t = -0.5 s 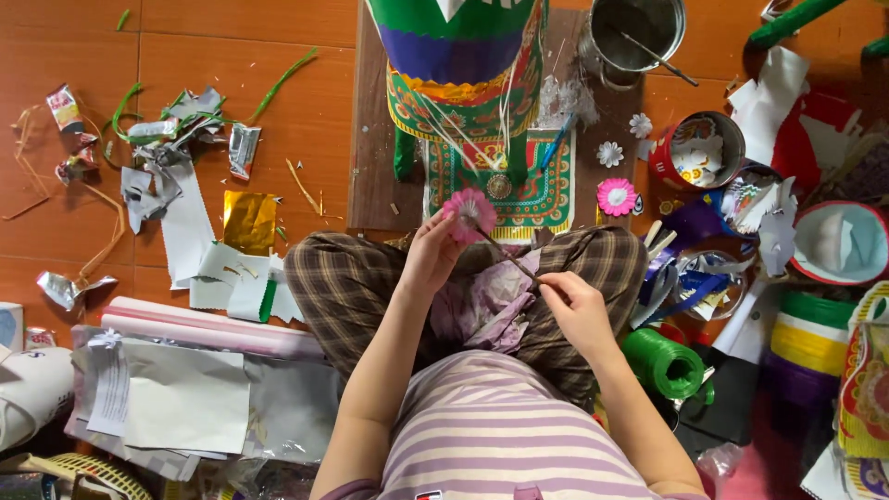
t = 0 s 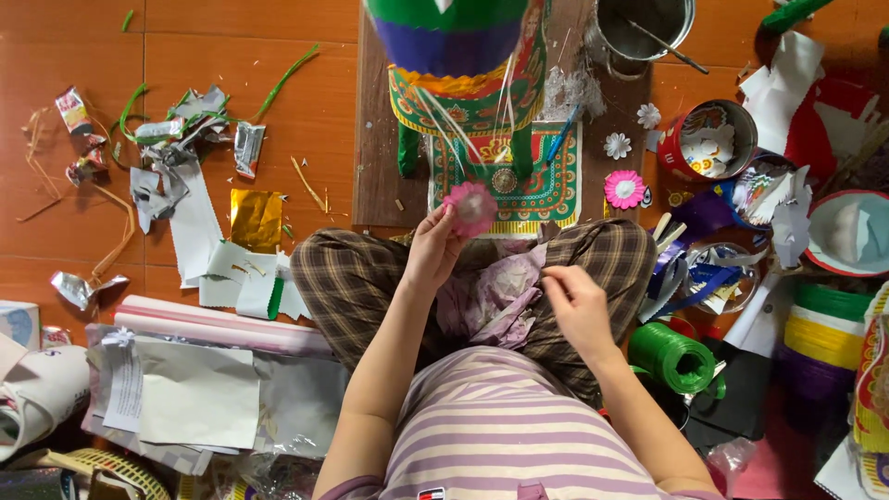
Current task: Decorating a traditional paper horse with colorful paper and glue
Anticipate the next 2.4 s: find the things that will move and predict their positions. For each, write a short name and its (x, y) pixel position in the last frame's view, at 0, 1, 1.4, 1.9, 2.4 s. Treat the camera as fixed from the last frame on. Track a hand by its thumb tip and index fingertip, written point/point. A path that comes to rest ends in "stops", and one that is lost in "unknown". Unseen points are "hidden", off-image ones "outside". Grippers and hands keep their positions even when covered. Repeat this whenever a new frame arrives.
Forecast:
pink paper flower: (471, 208) (448, 236) (452, 230) (493, 208) (485, 213)
thin glue stick: (540, 256) (654, 25) stops
small white paper flower: (649, 115) (651, 104) (639, 118) (533, 192) (488, 207)
left hand: (447, 210)/(459, 202) (427, 232)/(437, 223) (433, 228)/(444, 220) (464, 209)/(474, 199) (486, 219)/(482, 213)
right hand: (548, 281)/(543, 274) (638, 139)/(647, 112) (633, 146)/(636, 123) (548, 233)/(525, 200) (519, 246)/(491, 225)

